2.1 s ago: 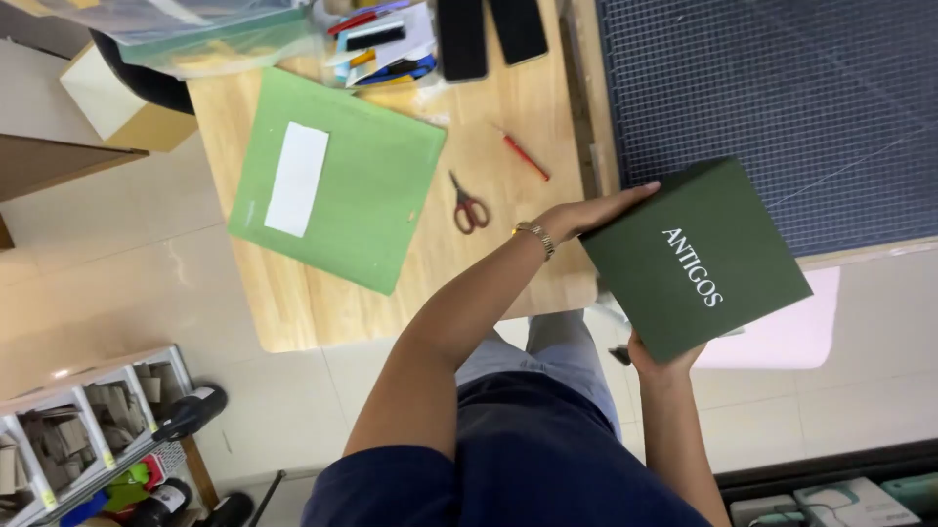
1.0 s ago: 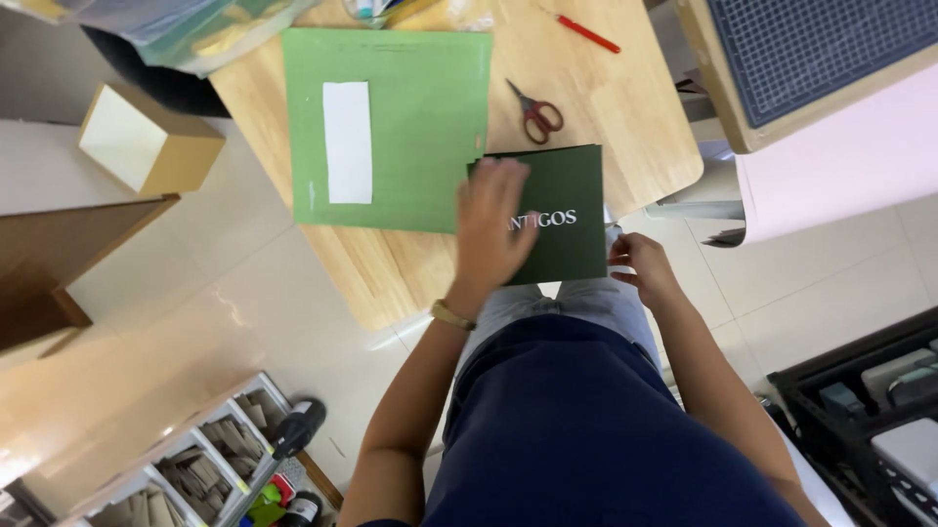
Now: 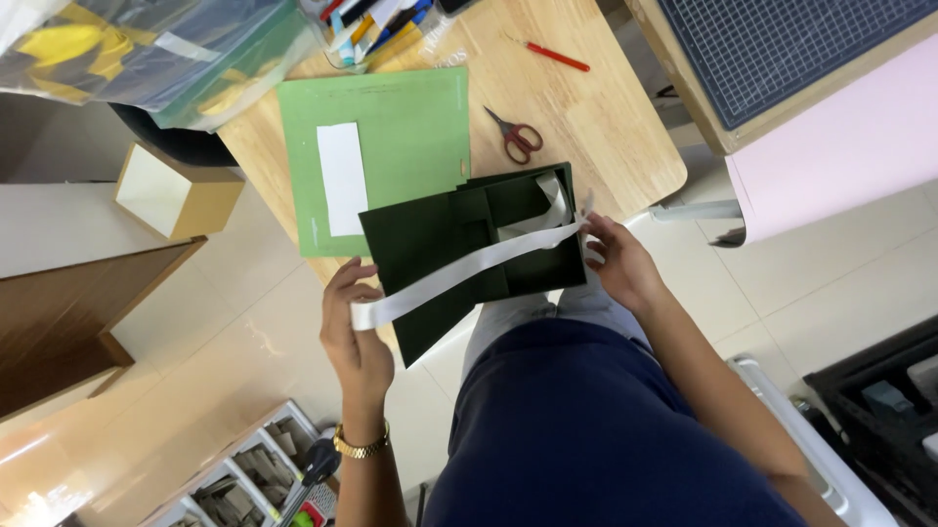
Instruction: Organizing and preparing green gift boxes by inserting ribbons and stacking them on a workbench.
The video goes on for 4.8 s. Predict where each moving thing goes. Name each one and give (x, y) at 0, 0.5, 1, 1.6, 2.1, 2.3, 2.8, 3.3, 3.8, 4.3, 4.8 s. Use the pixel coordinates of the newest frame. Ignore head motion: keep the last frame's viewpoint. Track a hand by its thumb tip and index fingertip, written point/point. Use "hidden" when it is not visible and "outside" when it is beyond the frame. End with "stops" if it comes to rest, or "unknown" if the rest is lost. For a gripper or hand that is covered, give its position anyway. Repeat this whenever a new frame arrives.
dark green ANTIGOS gift box: (498, 246) (471, 300) (460, 331) (449, 349) (443, 354) (436, 355) (408, 377) (469, 345) (516, 267) (522, 246) (517, 276)
white satin ribbon: (476, 263) (417, 301) (393, 316) (393, 313) (390, 347) (371, 378) (426, 312) (511, 311) (577, 286) (632, 267) (558, 239)
left hand: (345, 301)/(382, 298) (248, 370)/(306, 349) (265, 388)/(302, 366) (271, 390)/(310, 369) (272, 388)/(314, 366) (278, 394)/(315, 373) (281, 401)/(332, 383) (433, 342)/(481, 327) (531, 257)/(561, 207) (555, 219)/(588, 213) (498, 271)/(519, 263)
right hand: (604, 218)/(585, 214) (580, 234)/(569, 215) (579, 228)/(588, 240) (577, 227)/(583, 221) (673, 255)/(717, 271) (602, 278)/(611, 297) (515, 246)/(507, 237) (583, 270)/(566, 235) (579, 286)/(577, 279) (663, 271)/(666, 269) (522, 267)/(511, 251)

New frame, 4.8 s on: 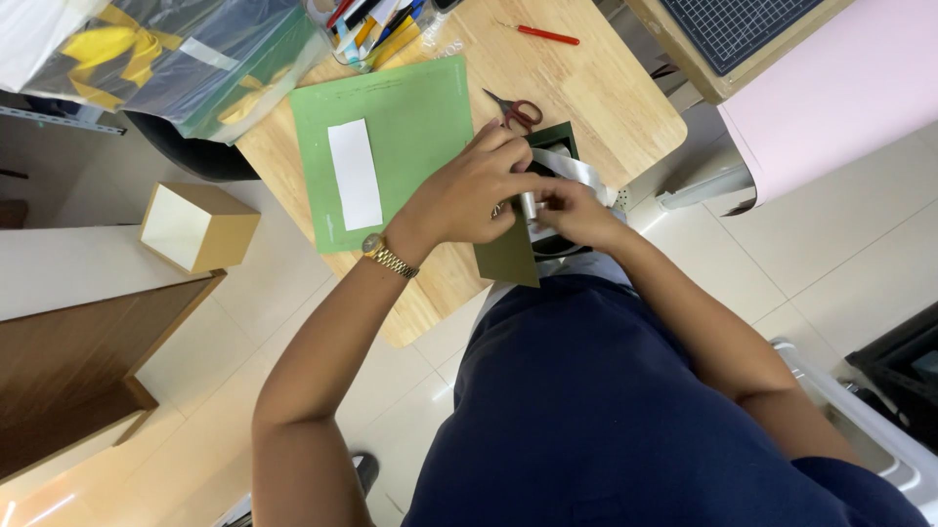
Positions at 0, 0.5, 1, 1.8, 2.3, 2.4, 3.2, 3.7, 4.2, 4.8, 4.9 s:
dark green ANTIGOS gift box: (528, 208) (542, 198) (550, 188) (555, 194) (556, 198) (561, 196) (569, 194) stops
white satin ribbon: (564, 173) (579, 181) (584, 195) (586, 202) (638, 169) (642, 169) stops
left hand: (508, 206)/(528, 193) (525, 210)/(561, 177) (561, 200)/(578, 181) (561, 201)/(573, 197) (569, 204)/(573, 195) (570, 204)/(574, 194) (567, 203)/(574, 192) (567, 203)/(577, 191) (566, 204)/(573, 194) (566, 204)/(575, 195) (574, 203)/(585, 193)
right hand: (533, 213)/(520, 199) (606, 180)/(601, 161) (576, 180)/(577, 173) (583, 189)/(585, 192) (586, 195)/(591, 188) (607, 201)/(611, 181) (592, 225)/(596, 185) (593, 224)/(602, 184) (598, 223)/(614, 176) stops

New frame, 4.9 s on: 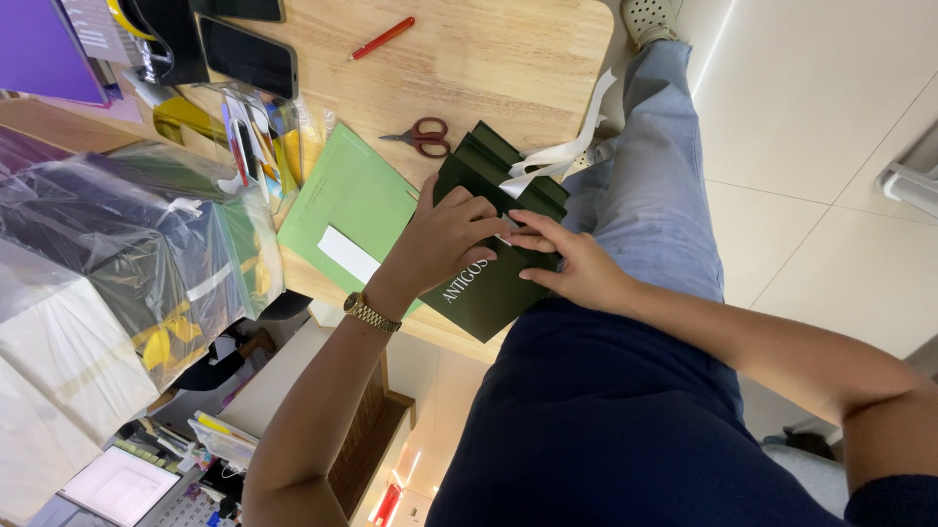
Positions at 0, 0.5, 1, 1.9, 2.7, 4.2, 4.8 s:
dark green ANTIGOS gift box: (484, 259) (484, 259) (483, 259) (461, 269) (449, 268) (463, 282) (267, 287)
white satin ribbon: (553, 158) (554, 157) (555, 159) (535, 167) (508, 183) hidden hidden
left hand: (496, 255)/(499, 236) (499, 257)/(500, 245) (496, 257)/(494, 247) (494, 253)/(450, 217) (506, 259)/(463, 219) (454, 337)/(473, 320) (301, 370)/(298, 340)
right hand: (523, 275)/(510, 211) (519, 282)/(518, 201) (518, 278)/(517, 198) (510, 272)/(494, 220) (511, 261)/(488, 229) (494, 248)/(489, 216) (296, 221)/(240, 177)

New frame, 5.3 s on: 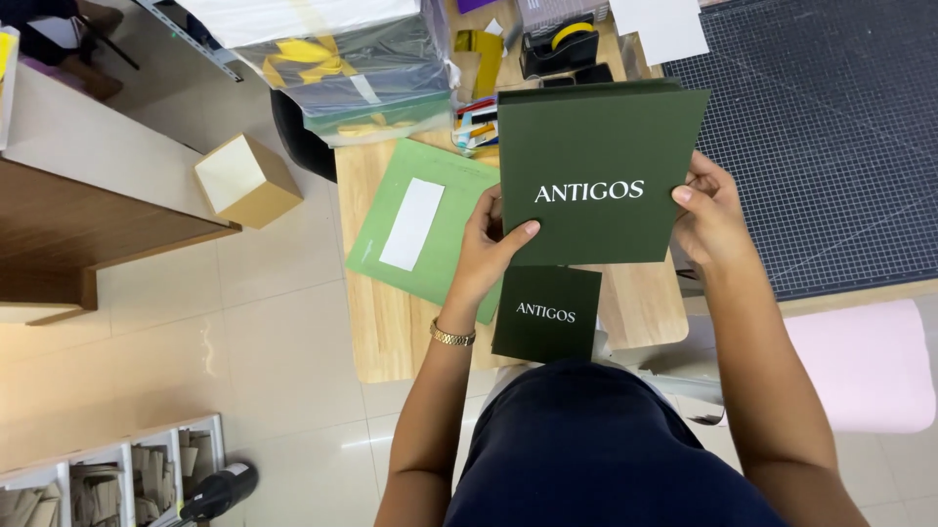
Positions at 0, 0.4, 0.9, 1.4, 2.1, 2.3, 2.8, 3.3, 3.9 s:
dark green ANTIGOS gift box: (595, 176) (581, 142) (595, 144) (600, 144) (648, 173) (698, 190) (781, 217) (766, 238) (764, 244)
left hand: (541, 222)/(525, 185) (543, 207)/(508, 164) (550, 228)/(507, 164) (555, 238)/(503, 163) (569, 206)/(549, 179) (622, 234)/(594, 212) (616, 267)/(588, 258) (497, 312)/(492, 303) (523, 324)/(496, 302)
right hand: (673, 187)/(665, 145) (661, 166)/(656, 119) (680, 172)/(672, 136) (686, 171)/(677, 142) (716, 195)/(703, 178) (767, 215)/(752, 198) (834, 235)/(814, 234) (816, 258)/(831, 255) (855, 260)/(858, 263)

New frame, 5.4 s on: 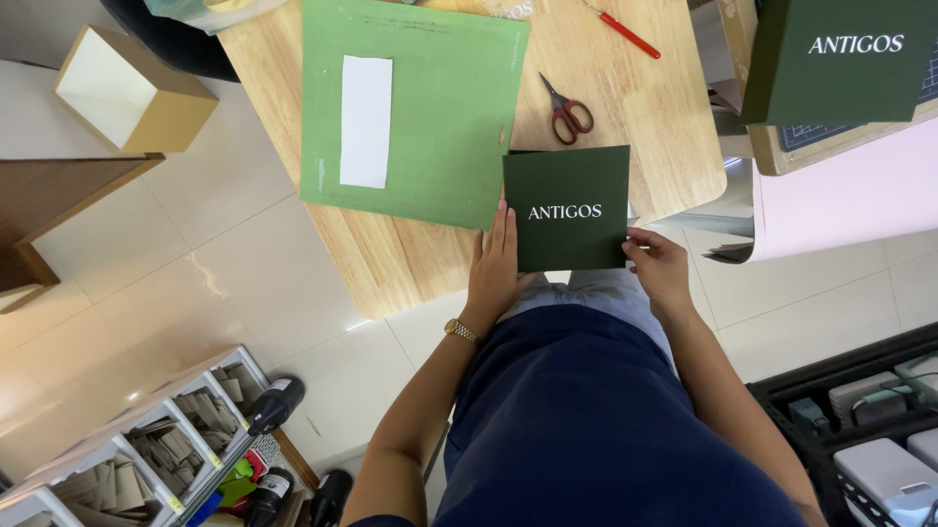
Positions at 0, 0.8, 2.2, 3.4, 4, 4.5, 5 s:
dark green ANTIGOS gift box: (567, 209) (567, 210) (525, 219) (530, 228) (533, 234) (528, 237) (526, 238)
white satin ribbon: hidden hidden (532, 237) (538, 239) (605, 289) (526, 237) (548, 247)
left hand: (539, 273)/(513, 209) (545, 273)/(512, 211) (490, 262)/(495, 278) (437, 250)/(446, 195) (432, 231)/(448, 216) (470, 265)/(443, 210) (453, 245)/(454, 205)
right hand: (625, 248)/(626, 232) (624, 253)/(627, 234) (628, 236)/(631, 214) (667, 269)/(658, 246) (830, 376)/(811, 360) (546, 238)/(556, 232) (603, 226)/(614, 224)

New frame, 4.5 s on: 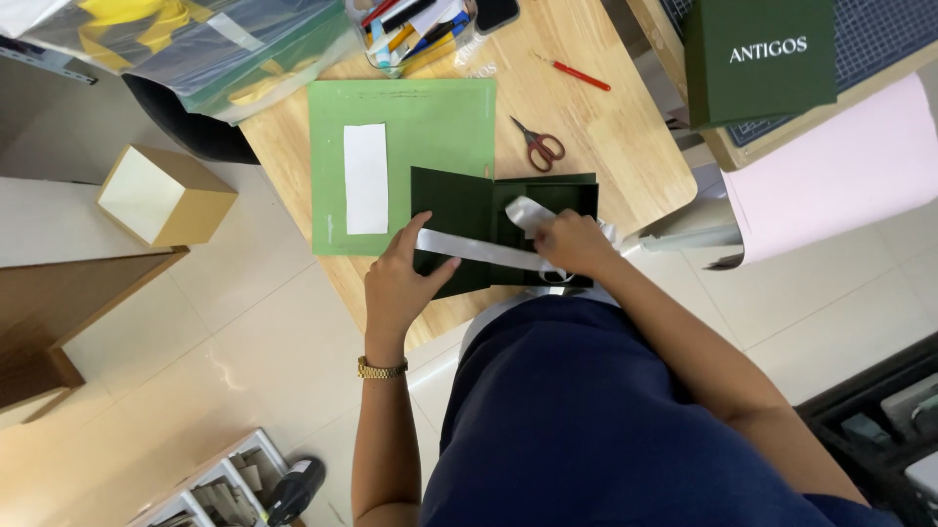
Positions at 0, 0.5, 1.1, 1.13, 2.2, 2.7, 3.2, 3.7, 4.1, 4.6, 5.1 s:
dark green ANTIGOS gift box: (510, 231) (509, 233) (505, 234) (502, 232) (526, 228) (537, 232) (545, 227) (512, 231) stops
white satin ribbon: (516, 249) (536, 252) (531, 252) (532, 251) (539, 243) (536, 243) (537, 247) (545, 247) (570, 227) (582, 243) (565, 229)
left hand: (460, 259)/(430, 213) (442, 243)/(439, 207) (446, 242)/(445, 215) (446, 242)/(444, 217) (473, 241)/(468, 189) (486, 238)/(464, 187) (516, 245)/(485, 186) (423, 251)/(384, 186) (542, 258)/(565, 231) (518, 292)/(550, 271) (370, 270)/(340, 244)
right hand: (533, 246)/(543, 240) (582, 225)/(591, 221) (595, 272)/(593, 261) (598, 270)/(593, 260) (576, 238)/(564, 231) (583, 201)/(579, 209) (566, 226)/(541, 198) (609, 209)/(605, 200) (624, 194)/(626, 188) (670, 153)/(674, 134) (561, 254)/(555, 250)

